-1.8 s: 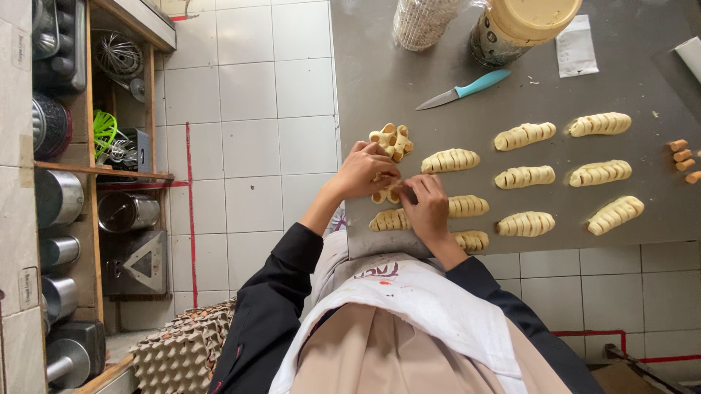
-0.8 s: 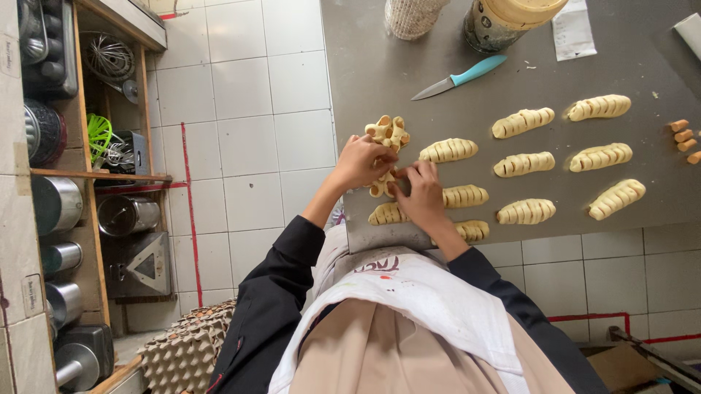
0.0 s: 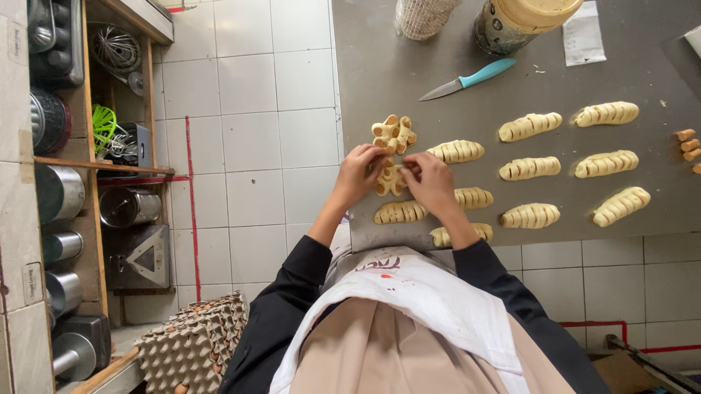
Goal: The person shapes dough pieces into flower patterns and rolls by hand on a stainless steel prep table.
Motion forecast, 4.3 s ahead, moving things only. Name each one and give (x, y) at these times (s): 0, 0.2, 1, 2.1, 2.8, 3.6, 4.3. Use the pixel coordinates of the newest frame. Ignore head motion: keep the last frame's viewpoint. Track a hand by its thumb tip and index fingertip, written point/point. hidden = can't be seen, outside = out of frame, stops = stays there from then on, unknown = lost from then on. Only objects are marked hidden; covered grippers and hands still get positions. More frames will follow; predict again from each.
flower-shaped sausage dough: (391, 178) (391, 180) (394, 174) (406, 174) stops
sliced sausage dough piece: (400, 212) (400, 212) (400, 212) (425, 237) (395, 241) (414, 224) (410, 231)
left hand: (385, 161)/(386, 153) (390, 165)/(383, 161) (378, 185)/(378, 170) (398, 245)/(404, 212) (370, 239)/(381, 222) (372, 235)/(364, 225) (394, 226)/(392, 217)
right hand: (403, 170)/(406, 163) (399, 169)/(406, 169) (414, 175)/(406, 159) (438, 237)/(422, 212) (425, 233)/(413, 222) (378, 219)/(378, 213) (393, 199)/(393, 194)

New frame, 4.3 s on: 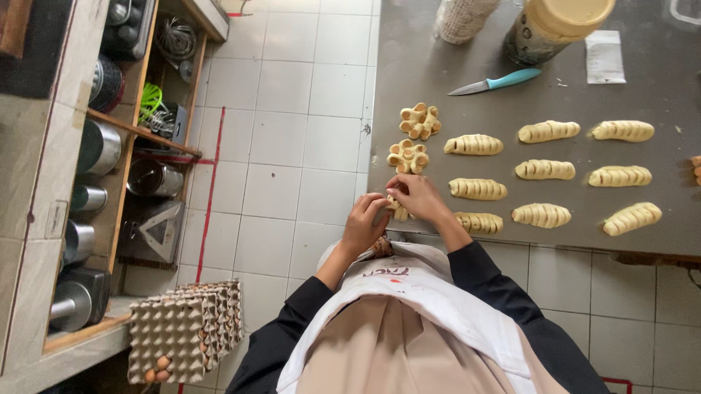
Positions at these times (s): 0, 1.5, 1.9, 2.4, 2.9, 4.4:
left hand: (387, 213)/(386, 203) (396, 206)/(395, 197) (398, 208)/(394, 195) (394, 190)/(388, 184) (418, 212)/(415, 201) (389, 216)/(385, 207)
right hand: (390, 190)/(391, 187) (410, 189)/(403, 180) (403, 218)/(404, 179) (427, 211)/(421, 186) (429, 209)/(422, 198) (409, 214)/(412, 210)

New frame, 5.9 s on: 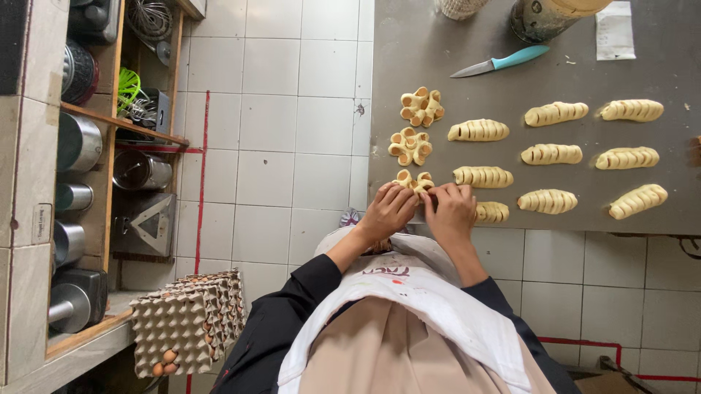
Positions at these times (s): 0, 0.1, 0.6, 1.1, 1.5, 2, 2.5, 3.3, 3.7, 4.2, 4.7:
sliced sausage dough piece: (414, 185) (413, 184) (411, 183) (401, 182) (403, 185) (396, 189) (387, 194) (443, 173) stops
sliced sausage dough roll: (485, 211) (485, 211) (485, 211) (485, 211) (485, 211) (485, 211) (485, 211) (544, 208) (532, 203) (518, 201) (505, 195)
sliced sausage dough piece: (479, 130) (479, 130) (479, 130) (479, 130) (479, 130) (479, 130) (479, 130) (479, 130) (479, 130) (479, 130) (510, 116)
left hand: (413, 204)/(415, 193) (407, 205)/(413, 194) (410, 196)/(409, 187) (406, 208)/(410, 200) (411, 215)/(414, 195) (385, 204)/(384, 182) (388, 208)/(392, 188) (484, 209)/(500, 186) (501, 217)/(516, 189) (510, 219)/(520, 194) (522, 132)/(529, 92)
right hand: (423, 195)/(430, 194) (423, 191)/(432, 189) (422, 183)/(430, 183) (413, 180)/(421, 178) (425, 185)/(429, 179) (393, 176)/(397, 172) (426, 198)/(427, 190) (545, 207)/(531, 191) (520, 220)/(524, 188) (525, 224)/(527, 192) (538, 130)/(542, 88)

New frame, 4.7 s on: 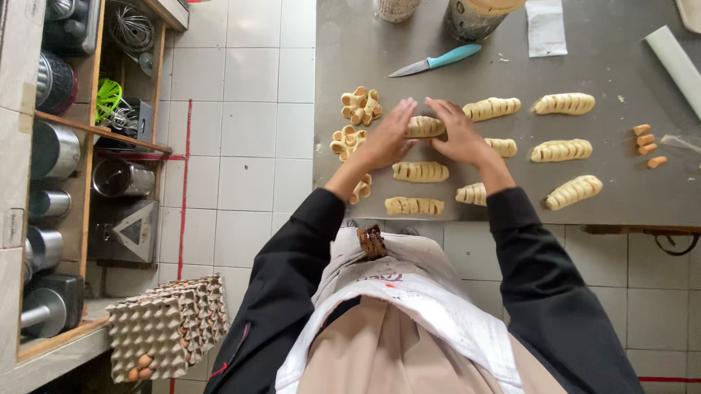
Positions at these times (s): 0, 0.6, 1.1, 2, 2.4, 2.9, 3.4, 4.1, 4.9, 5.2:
sliced sausage dough piece: (423, 127) (411, 137) (408, 119) (414, 125) (417, 125) (412, 124) (417, 122) (418, 121) (416, 115) (417, 113)
left hand: (417, 142)/(417, 104) (395, 137)/(412, 108) (389, 116)/(400, 93) (401, 104)/(395, 88) (403, 100)/(407, 89) (403, 87)/(399, 84) (404, 97)/(405, 86) (400, 95)/(397, 85) (409, 106)/(400, 96) (417, 105)/(409, 96)
right hand: (431, 140)/(427, 100) (424, 134)/(413, 107) (424, 112)/(416, 85) (402, 80)/(397, 86) (417, 85)/(413, 83) (422, 100)/(426, 94) (420, 83)/(417, 76) (447, 103)/(442, 97) (429, 104)/(434, 103) (435, 98)/(436, 87)

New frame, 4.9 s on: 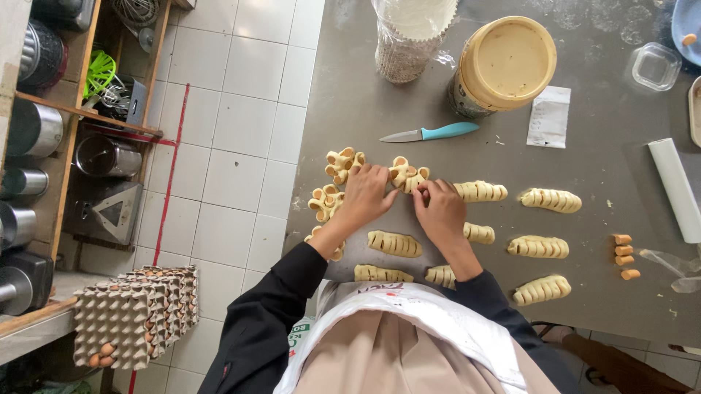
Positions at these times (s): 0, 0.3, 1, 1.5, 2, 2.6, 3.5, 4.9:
left hand: (395, 189)/(388, 178) (403, 191)/(397, 180) (404, 186)/(387, 182) (412, 197)/(403, 191) (413, 195)/(404, 190) (412, 204)/(410, 195) (403, 185)/(392, 165) (412, 162)/(408, 160)
right hand: (415, 192)/(420, 191) (422, 188)/(425, 178) (427, 189)/(432, 182) (423, 192)/(422, 184) (422, 193)/(426, 190) (421, 183)/(427, 183) (425, 184)/(441, 171) (421, 171)/(431, 165)

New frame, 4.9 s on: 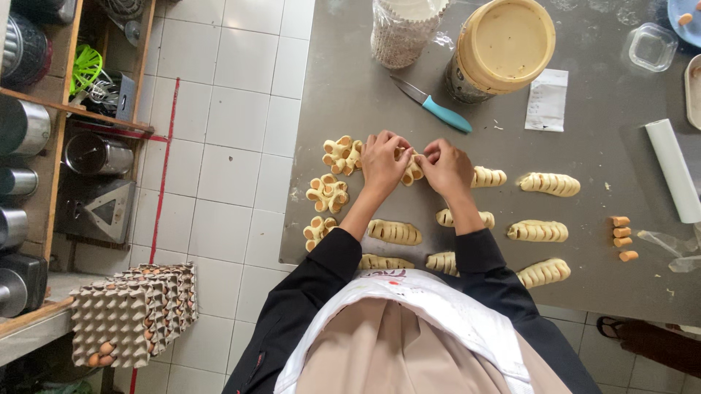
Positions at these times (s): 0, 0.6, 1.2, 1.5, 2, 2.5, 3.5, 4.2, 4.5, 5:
sliced sausage dough roll: (394, 232) (394, 232) (394, 232) (394, 232) (377, 237) (394, 243) (374, 234) (389, 234) (395, 228) (391, 224)
left hand: (409, 149)/(405, 147) (398, 183)/(392, 158) (386, 191)/(384, 169) (371, 216)/(372, 207) (371, 247)/(376, 220) (384, 252)/(398, 228) (354, 239)/(361, 213) (367, 233)/(362, 219) (374, 225)/(376, 209) (374, 221)/(372, 210)
right hand: (418, 158)/(428, 152) (426, 188)/(423, 164) (413, 210)/(414, 185) (394, 195)/(390, 171) (382, 251)/(383, 216) (404, 256)/(402, 229) (380, 231)/(364, 214) (367, 210)/(367, 207) (379, 197)/(379, 196) (388, 205)/(391, 197)

